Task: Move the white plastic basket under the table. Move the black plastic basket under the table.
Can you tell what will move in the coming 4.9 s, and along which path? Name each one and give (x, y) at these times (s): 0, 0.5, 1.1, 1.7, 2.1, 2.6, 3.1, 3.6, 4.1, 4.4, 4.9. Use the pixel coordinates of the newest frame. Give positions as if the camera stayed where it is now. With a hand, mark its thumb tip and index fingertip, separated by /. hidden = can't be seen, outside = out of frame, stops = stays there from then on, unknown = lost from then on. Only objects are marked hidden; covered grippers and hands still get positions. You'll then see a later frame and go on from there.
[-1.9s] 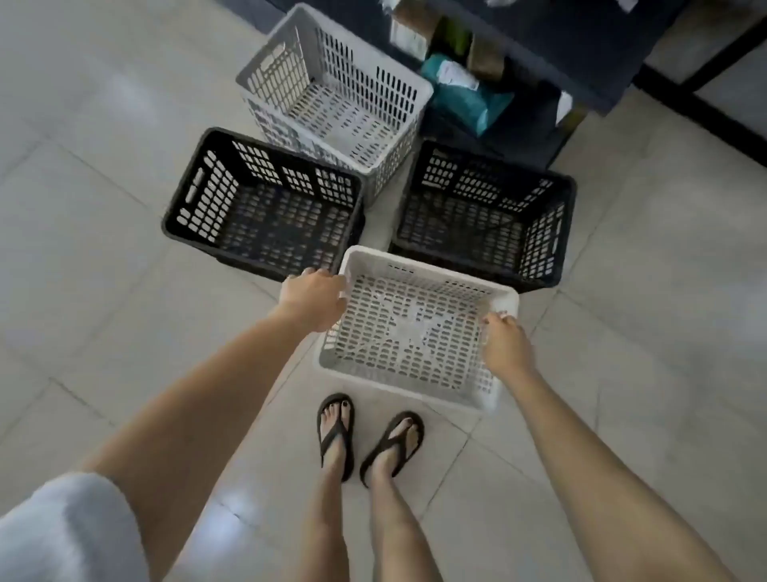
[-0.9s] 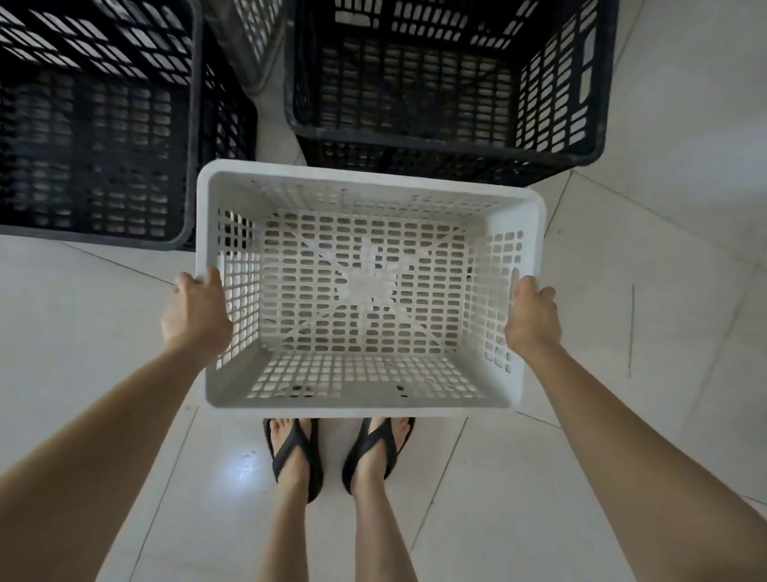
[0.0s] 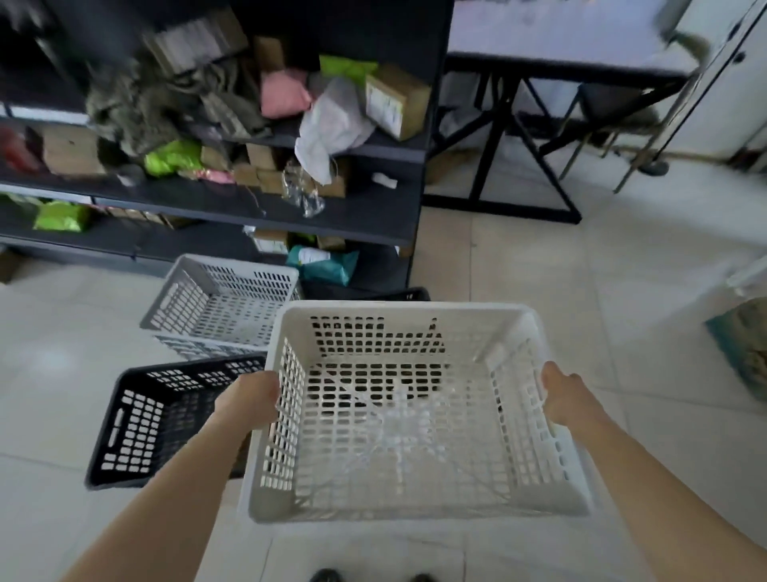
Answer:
white plastic basket: (410, 414) (516, 331) (579, 235) (566, 193) (541, 210) (526, 233) (524, 239) stops
left hand: (261, 407)/(272, 402) (386, 292)/(394, 286) (485, 194)/(494, 188) (495, 164)/(503, 158) (486, 189)/(491, 185) (480, 214)/(484, 211) (484, 217)/(484, 217) (509, 182)/(503, 184) (551, 101)/(544, 103) (548, 92)/(536, 95) (503, 119)/(483, 121)
right hand: (561, 400)/(551, 387) (662, 297)/(665, 265) (708, 218)/(705, 220) (656, 178)/(657, 182) (615, 200)/(618, 199) (589, 226)/(594, 225) (582, 228)/(587, 227) (579, 186)/(575, 187) (596, 109)/(591, 113) (596, 97)/(590, 100) (539, 118)/(537, 119)

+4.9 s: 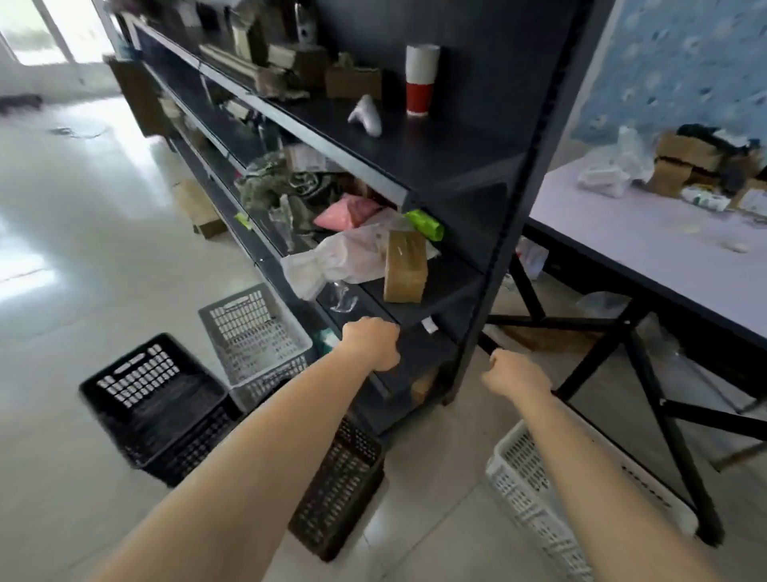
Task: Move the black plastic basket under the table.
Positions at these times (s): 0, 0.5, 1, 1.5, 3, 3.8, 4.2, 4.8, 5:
black plastic basket: (333, 482) (333, 482) (333, 482) (333, 482) (268, 431) (357, 472) (497, 460) (639, 415) (654, 409)
left hand: (394, 349)/(392, 336) (167, 367)/(179, 352) (198, 363)/(204, 357) (239, 391)/(247, 384) (246, 409)/(257, 405) (330, 412)/(334, 403) (424, 398)/(436, 393) (519, 381)/(530, 374) (540, 380)/(549, 373)
right hand: (486, 373)/(492, 372) (314, 385)/(328, 383) (297, 395)/(306, 402) (317, 457)/(330, 451) (337, 544)/(347, 534) outside outside (737, 570)/(736, 562) (748, 557)/(749, 554)

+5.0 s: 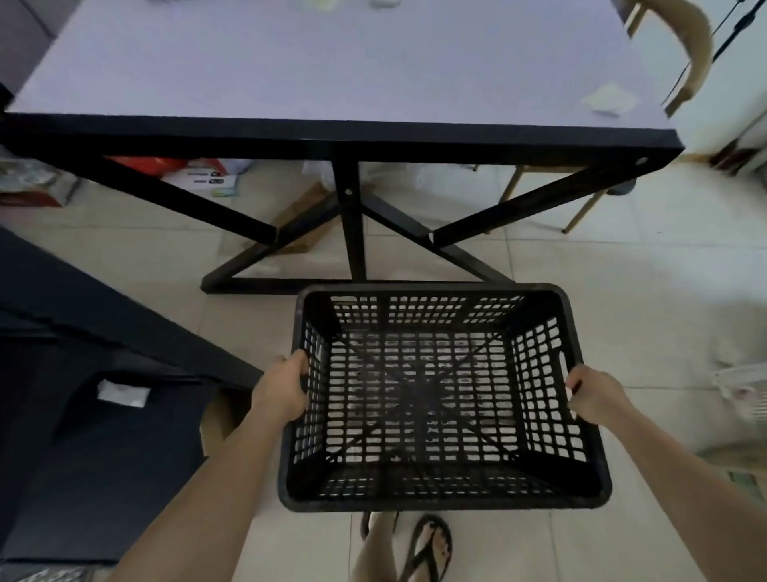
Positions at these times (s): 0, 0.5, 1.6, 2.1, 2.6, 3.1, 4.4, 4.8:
black plastic basket: (437, 398) (433, 340) (436, 339) (450, 370) (443, 355) (453, 360) (442, 353) (432, 398)
left hand: (302, 391)/(304, 372) (323, 337)/(323, 322) (330, 338)/(329, 322) (355, 368)/(339, 357) (337, 348)/(322, 347) (340, 355)/(324, 354) (330, 360)/(305, 345) (293, 417)/(285, 421)
right hand: (577, 400)/(573, 387) (549, 348)/(550, 335) (538, 338)/(543, 327) (536, 386)/(545, 362) (561, 389)/(556, 372) (576, 378)/(570, 366) (557, 383)/(552, 354) (483, 379)/(476, 344)

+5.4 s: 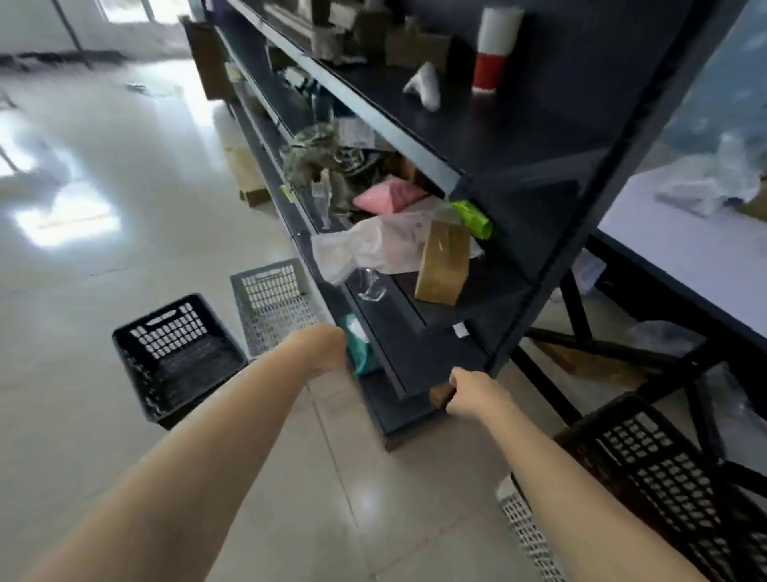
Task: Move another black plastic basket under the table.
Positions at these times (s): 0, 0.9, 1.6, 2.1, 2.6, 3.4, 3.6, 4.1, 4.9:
black plastic basket: (180, 358) (180, 358) (180, 358) (180, 358) (183, 353) (150, 365) (139, 366) (126, 368) (267, 489)
left hand: (339, 358)/(334, 358) outside (62, 225)/(77, 227) (129, 287)/(144, 286) (147, 312)/(161, 317) (120, 317)/(132, 316) (125, 307)/(130, 305) (140, 277)/(132, 272) (295, 320)/(309, 329)
right hand: (455, 402)/(454, 390) (83, 283)/(99, 269) (147, 262)/(159, 258) (175, 343)/(195, 341) (189, 387)/(206, 380) (157, 416)/(177, 406) (144, 425)/(162, 414) (100, 472)/(122, 456) outside

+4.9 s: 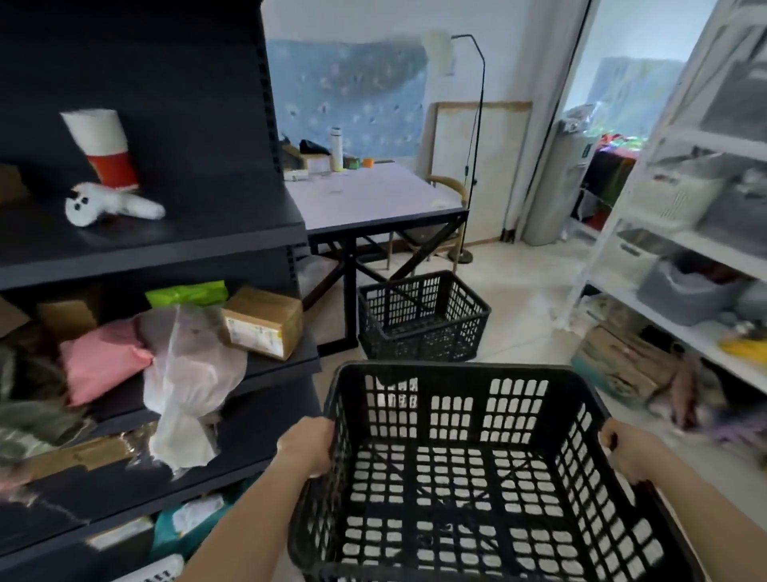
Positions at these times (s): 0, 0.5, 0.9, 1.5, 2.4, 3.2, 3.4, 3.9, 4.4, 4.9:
black plastic basket: (473, 480) (490, 326) (459, 262) (434, 256) (429, 257) (429, 256) (429, 253) (430, 251) (431, 251) (436, 245)
left hand: (318, 453)/(325, 445) (385, 299)/(384, 297) (383, 260)/(384, 252) (383, 258)/(375, 247) (375, 259)/(368, 245) (374, 258)/(371, 246) (374, 258)/(371, 246) (375, 257)/(371, 247) stops
right hand: (627, 463)/(614, 450) (572, 285)/(568, 280) (526, 232)/(514, 230) (485, 231)/(476, 229) (478, 236)/(469, 231) (482, 237)/(474, 233) (482, 236)/(474, 232) (484, 234)/(476, 230) (483, 237)/(475, 232) (472, 231)/(470, 227)

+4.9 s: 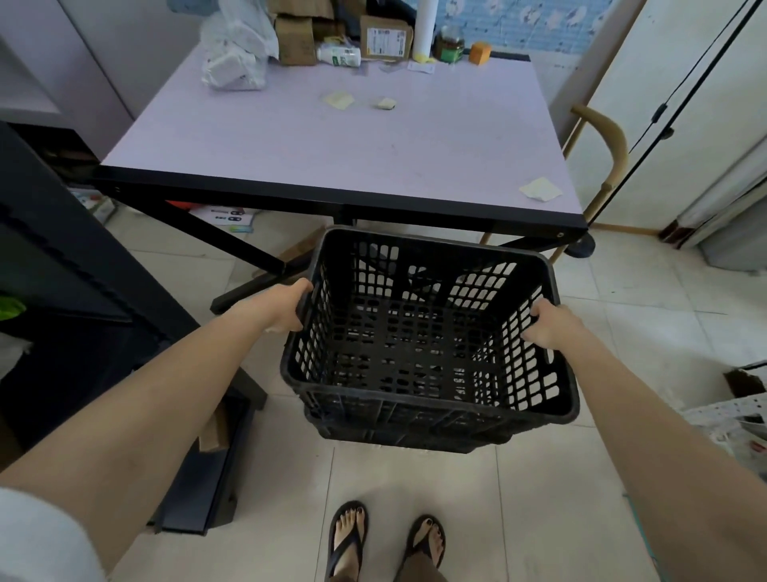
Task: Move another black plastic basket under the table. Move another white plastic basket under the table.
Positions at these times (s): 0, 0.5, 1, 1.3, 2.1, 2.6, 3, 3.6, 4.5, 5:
black plastic basket: (429, 336) (406, 376) (406, 376) hidden hidden hidden hidden hidden hidden hidden
left hand: (299, 325)/(311, 283) (208, 349)/(211, 332) outside unknown
right hand: (527, 331)/(536, 310) (429, 312)/(437, 299) outside/(52, 569) outside unknown

